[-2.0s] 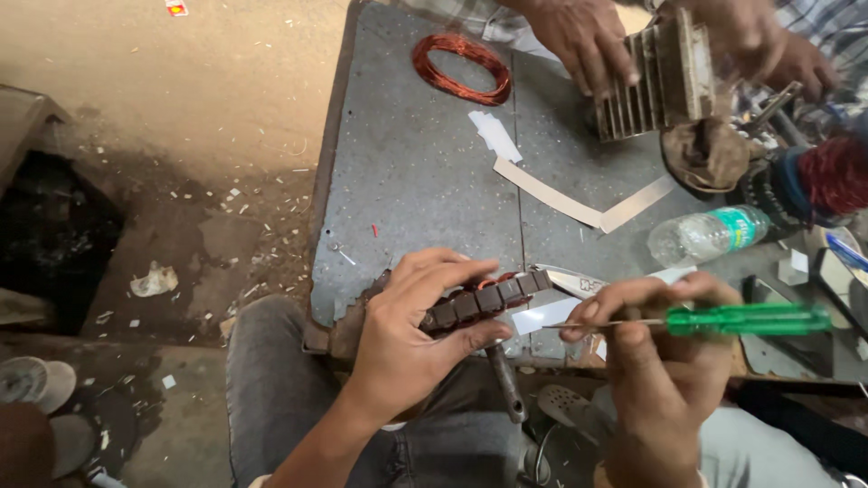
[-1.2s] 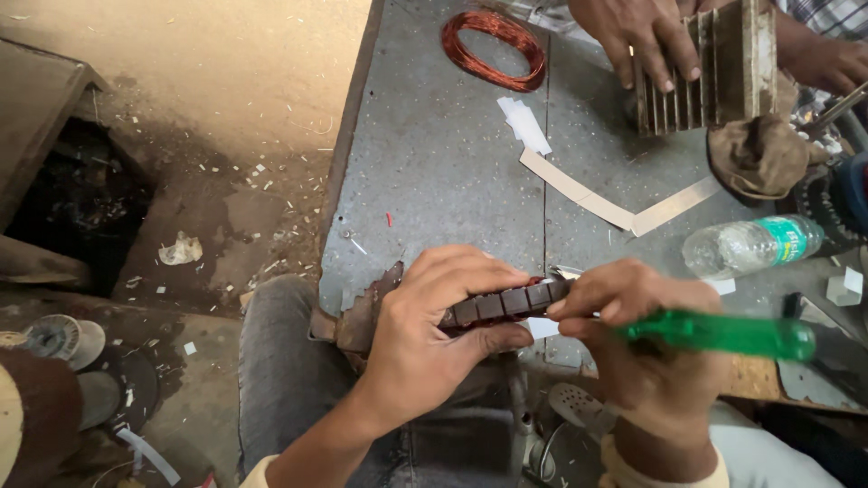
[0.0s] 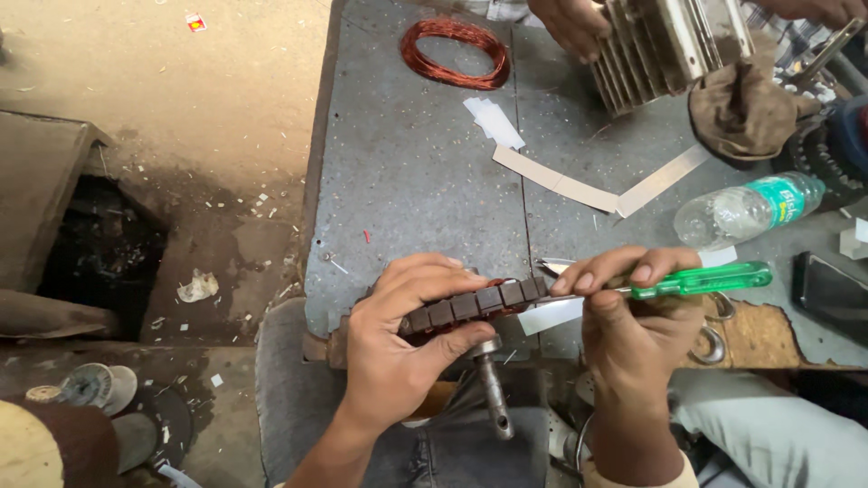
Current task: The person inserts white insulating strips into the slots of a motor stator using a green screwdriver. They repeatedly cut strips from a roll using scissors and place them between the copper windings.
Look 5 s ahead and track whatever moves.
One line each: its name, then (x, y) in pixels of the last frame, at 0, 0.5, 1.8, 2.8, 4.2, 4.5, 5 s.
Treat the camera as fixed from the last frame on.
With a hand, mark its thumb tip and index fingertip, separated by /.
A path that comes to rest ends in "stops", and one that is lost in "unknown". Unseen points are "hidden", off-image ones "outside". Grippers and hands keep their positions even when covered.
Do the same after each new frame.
round motor stator with copper windings: (475, 306) (472, 307) (462, 311) (459, 324) (482, 312) (481, 319) (489, 330)
green screwdriver: (651, 289) (649, 289) (602, 245) stops
left hand: (492, 333)/(473, 285) (491, 333)/(477, 285) (474, 339)/(465, 282) (478, 346)/(466, 293) (491, 345)/(466, 279) (495, 354)/(480, 286) (506, 371)/(495, 302)
right hand: (607, 292)/(642, 282) (577, 299)/(613, 289) (611, 258)/(620, 226) (484, 335)/(509, 315) (616, 454)/(673, 462) (565, 365)/(602, 362) (537, 367)/(538, 365)

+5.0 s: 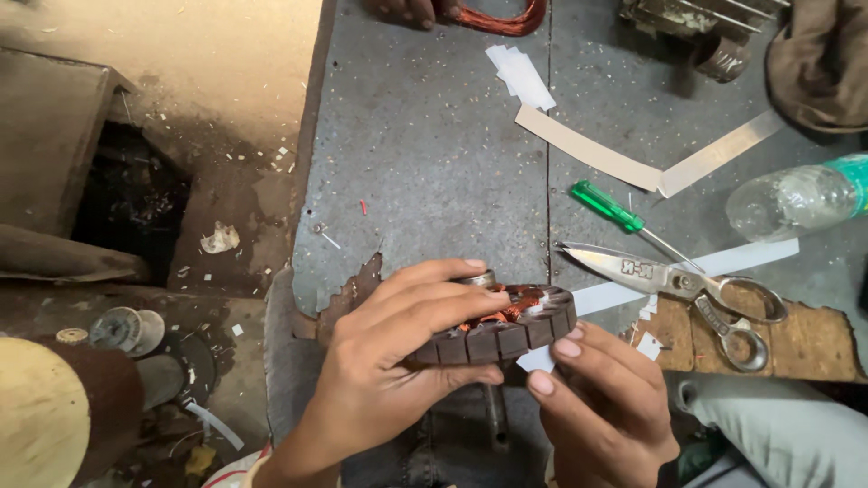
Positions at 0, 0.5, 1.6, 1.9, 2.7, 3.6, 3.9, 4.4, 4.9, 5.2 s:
round motor stator with copper windings: (486, 329) (487, 329) (490, 329) (489, 330) (494, 338) (486, 333) (488, 334) (484, 371) stops
small white insulating piece: (536, 359) (536, 363) (544, 361) (545, 360) (536, 371) (515, 366) (520, 363) hidden hidden hidden
left hand: (502, 376)/(494, 299) (500, 378)/(499, 304) (501, 362)/(505, 307) (503, 364)/(503, 308) (503, 376)/(502, 314) (498, 372)/(497, 302) (498, 373)/(501, 306) (511, 421)/(477, 313) (483, 416)/(480, 357) (490, 418)/(483, 359)
right hand: (541, 368)/(540, 371) (545, 370)/(547, 364) (547, 372)/(534, 366) (550, 368)/(533, 362) (562, 412)/(531, 370) (553, 396)/(521, 355) (567, 392)/(540, 360) (506, 392)/(532, 337) (509, 387)/(537, 363) (508, 381)/(537, 363)

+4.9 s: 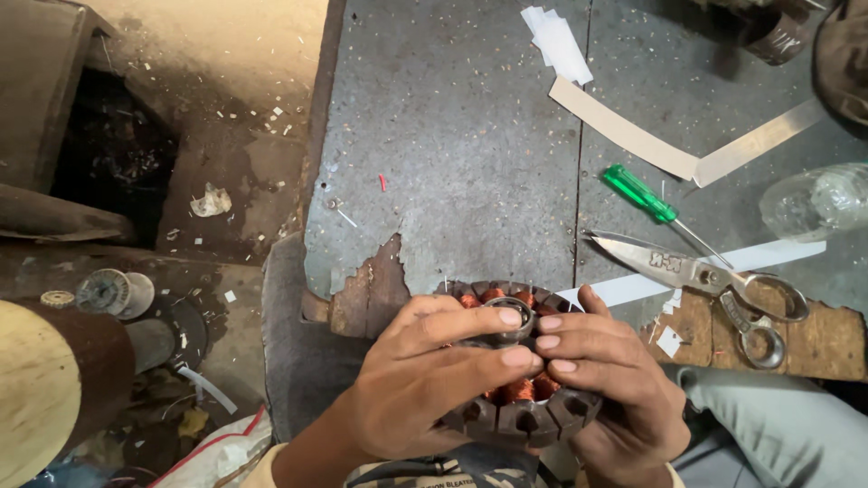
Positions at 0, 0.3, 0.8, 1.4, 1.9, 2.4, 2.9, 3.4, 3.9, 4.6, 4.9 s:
round motor stator with copper windings: (515, 363) (515, 364) (514, 359) (525, 319) (519, 322) (511, 353) (506, 353) (492, 291) (509, 285) (512, 289) (516, 290)
green screwdriver: (674, 220) (674, 220) (674, 220) (674, 220) (674, 220) (674, 220) (674, 220) (674, 220) (867, 314) (777, 344) (753, 350)
left hand: (508, 412)/(515, 356) (517, 415)/(518, 358) (530, 420)/(518, 345) (552, 376)/(562, 304) (549, 378)/(553, 305) (530, 397)/(525, 392) (516, 397)/(491, 383) (502, 317)/(469, 240) (528, 342)/(518, 252) (527, 337)/(523, 255) (527, 335)/(519, 257)
right hand: (534, 381)/(566, 360) (532, 375)/(566, 360) (546, 364)/(567, 346) (543, 344)/(582, 340) (555, 335)/(611, 323) (516, 406)/(586, 370) (517, 402)/(581, 379) (706, 235)/(713, 207) (749, 282)/(834, 267) (688, 317)/(794, 305) (623, 311)/(726, 310)

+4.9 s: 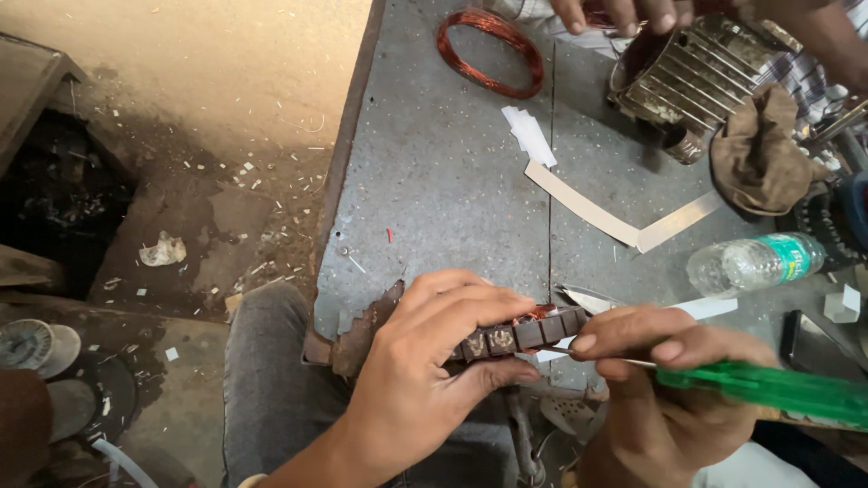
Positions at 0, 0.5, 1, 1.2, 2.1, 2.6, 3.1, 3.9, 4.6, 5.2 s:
round motor stator with copper windings: (513, 335) (506, 334) (494, 330) (498, 334) (497, 334) (449, 275) (471, 265) stops
green screwdriver: (705, 375) (686, 450) (691, 376) (682, 364) (676, 442) (616, 267) (611, 277) stops
large steel scissors: (597, 304) (597, 304) (597, 304) (597, 304) (597, 304) (597, 304) (597, 304) (730, 391) outside (558, 477)
long white insulating strip: (658, 314) (658, 314) (658, 314) (658, 314) (658, 314) (658, 314) (658, 314) (658, 314) (664, 357) (645, 341)
left hand: (525, 374)/(521, 304) (529, 361)/(521, 310) (507, 356)/(503, 308) (511, 359)/(506, 311) (509, 356)/(504, 310) (455, 246)/(434, 196) (461, 361)/(473, 354) (514, 416)/(526, 379) (578, 431)/(583, 396) (564, 392)/(559, 350)
right hand: (604, 350)/(682, 347) (583, 386)/(652, 413) (634, 358)/(671, 362) (609, 345)/(656, 354) (586, 403)/(605, 385) (619, 275)/(619, 250) (669, 383)/(676, 344) (695, 407)/(691, 344) outside/(619, 469) outside/(531, 432)

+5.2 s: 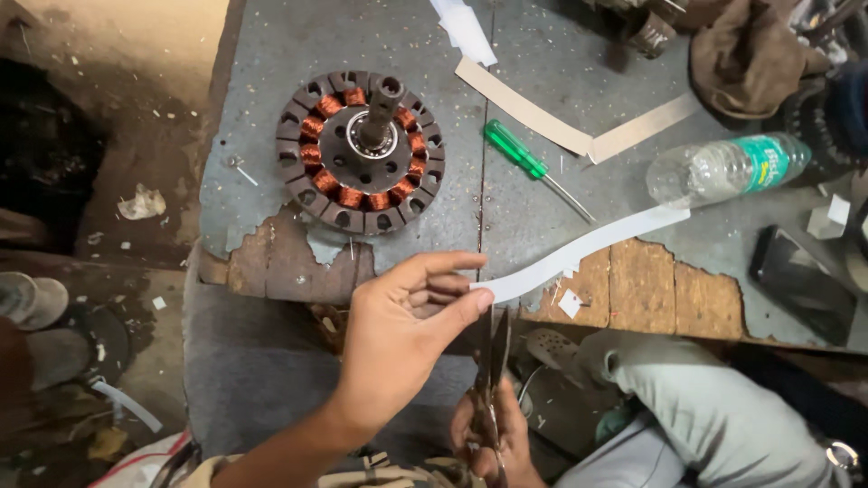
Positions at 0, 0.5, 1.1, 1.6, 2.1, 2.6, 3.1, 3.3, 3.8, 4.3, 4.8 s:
round motor stator with copper windings: (361, 152) (361, 152) (361, 152) (361, 152) (361, 152) (361, 152) (361, 152) (361, 152) (361, 152) (361, 152) (351, 181)
large steel scissors: (487, 390) (491, 376) (514, 364) (483, 376) (482, 373) (488, 382) (575, 325) (579, 245) (562, 223) stops
small white insulating piece: hidden hidden hidden hidden hidden hidden (454, 305) (441, 316) (445, 306) (448, 294) (452, 279)
left hand: (482, 301)/(481, 259) (488, 293)/(486, 251) (469, 280)/(478, 242) (468, 291)/(463, 232) (471, 296)/(466, 237) (480, 302)/(477, 243) (460, 313)/(451, 278) (445, 321)/(437, 287) (433, 312)/(436, 275) (250, 30)/outside (319, 115)/(323, 89)
right hand: (486, 470)/(485, 356) (462, 434)/(476, 364) (524, 366)/(498, 378) (465, 437)/(479, 361) (452, 416)/(476, 353) (461, 415)/(469, 380) (545, 385)/(578, 295) (577, 314)/(602, 235) (490, 324)/(502, 266) (370, 193)/(370, 170) (453, 245)/(463, 228)

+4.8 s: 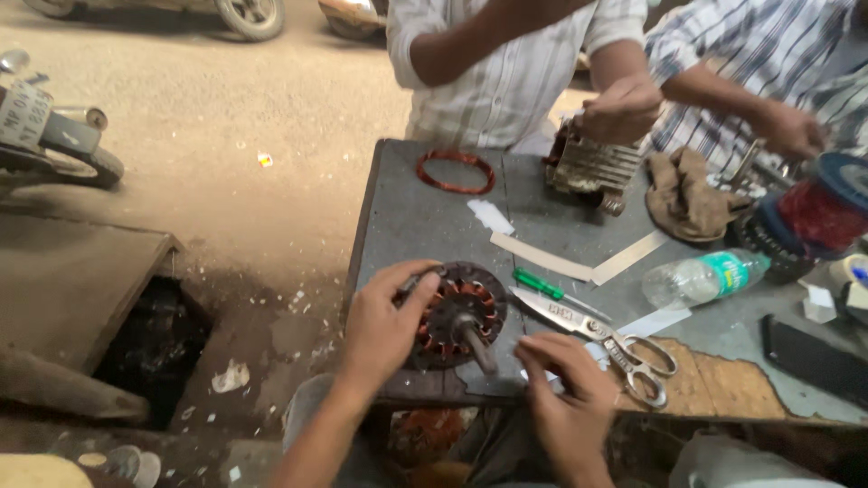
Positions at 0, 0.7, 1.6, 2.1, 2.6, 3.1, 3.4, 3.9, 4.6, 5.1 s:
round motor stator with copper windings: (450, 314) (482, 365) (487, 366) (486, 368) (489, 368) (485, 369) (482, 398) (486, 403) (475, 382) (467, 330)
small white insulating piece: (525, 375) (503, 399) (518, 387) (517, 395) (508, 388) hidden hidden hidden hidden hidden
left hand: (433, 278)/(430, 265) (474, 395)/(475, 352) (498, 397)/(498, 351) (495, 402)/(499, 350) (495, 402)/(497, 348) (497, 410)/(495, 352) (500, 437)/(482, 365) (486, 438)/(481, 382) (481, 393)/(437, 333) (483, 345)/(468, 295)
right hand: (521, 352)/(526, 337) (506, 408)/(505, 403) (522, 405)/(517, 382) (529, 410)/(512, 387) (534, 408)/(512, 376) (508, 390)/(543, 361) (498, 427)/(523, 385) (508, 418)/(527, 403) (503, 391)/(510, 361) (583, 306)/(587, 296)

